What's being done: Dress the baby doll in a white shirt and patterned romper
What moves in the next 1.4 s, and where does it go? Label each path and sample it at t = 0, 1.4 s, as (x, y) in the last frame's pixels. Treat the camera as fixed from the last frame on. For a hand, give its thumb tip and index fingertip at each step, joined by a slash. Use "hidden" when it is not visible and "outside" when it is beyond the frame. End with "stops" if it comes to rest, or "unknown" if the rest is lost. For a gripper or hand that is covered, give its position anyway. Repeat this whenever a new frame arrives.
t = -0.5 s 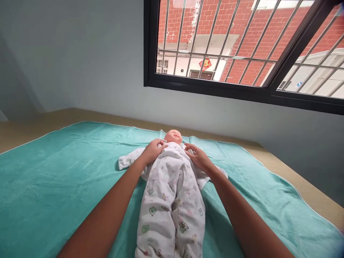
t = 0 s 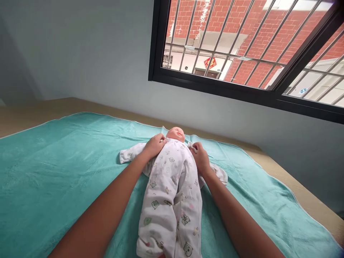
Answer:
left hand: (164, 140)/(164, 142) (155, 156)/(158, 153)
right hand: (192, 147)/(192, 148) (188, 164)/(188, 160)

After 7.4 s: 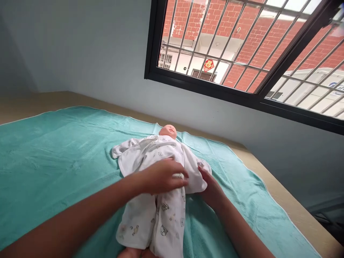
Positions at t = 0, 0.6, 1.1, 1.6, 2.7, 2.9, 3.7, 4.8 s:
white patterned baby shirt: (161, 150) (145, 149) (158, 156) (158, 157) (156, 154) (159, 154) (167, 164) (162, 163)
left hand: (187, 184)/(189, 184) (177, 177)/(168, 183) (145, 147)/(147, 142) (135, 144)/(136, 142) (138, 156)/(135, 155) (142, 141)/(146, 143) (173, 145)/(173, 140) (169, 133)/(169, 136)
right hand: (199, 165)/(190, 167) (166, 140)/(163, 143) (153, 146)/(156, 143) (147, 146)/(155, 143) (168, 187)/(162, 176) (178, 181)/(170, 178) (176, 144)/(171, 140) (173, 134)/(174, 138)

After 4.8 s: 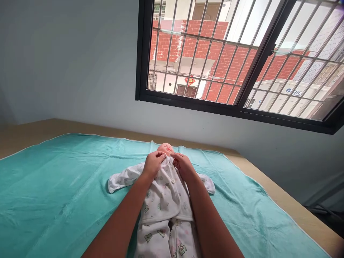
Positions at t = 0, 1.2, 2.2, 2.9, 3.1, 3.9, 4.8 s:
left hand: (167, 155)/(167, 157) (167, 156)/(165, 156) (168, 170)/(163, 174) (172, 168)/(168, 169) (171, 166)/(168, 165) (173, 164)/(168, 162) (171, 162)/(168, 153)
right hand: (171, 154)/(172, 158) (165, 160)/(166, 160) (166, 172)/(174, 175) (173, 166)/(174, 167) (173, 164)/(173, 166) (168, 169)/(172, 168) (168, 167)/(172, 166)

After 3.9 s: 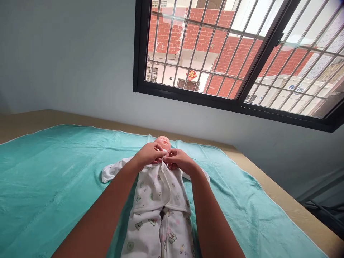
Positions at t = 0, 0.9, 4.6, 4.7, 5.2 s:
white patterned baby shirt: (160, 185) (162, 178) hidden hidden (162, 177)
left hand: (168, 155)/(163, 153) (166, 154)/(164, 145) unknown

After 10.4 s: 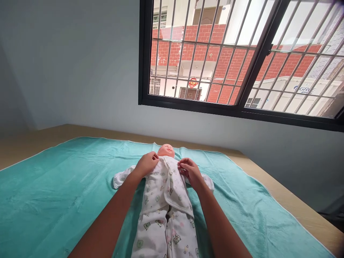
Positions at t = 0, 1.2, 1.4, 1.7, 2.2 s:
left hand: (159, 161)/(160, 162) (119, 169)/(119, 172) (112, 166)/(112, 168) (115, 168)/(116, 169) (156, 207)/(159, 205)
right hand: (180, 165)/(181, 164) (210, 174)/(212, 181) (217, 173)/(218, 179) (215, 173)/(216, 176) (183, 210)/(181, 210)

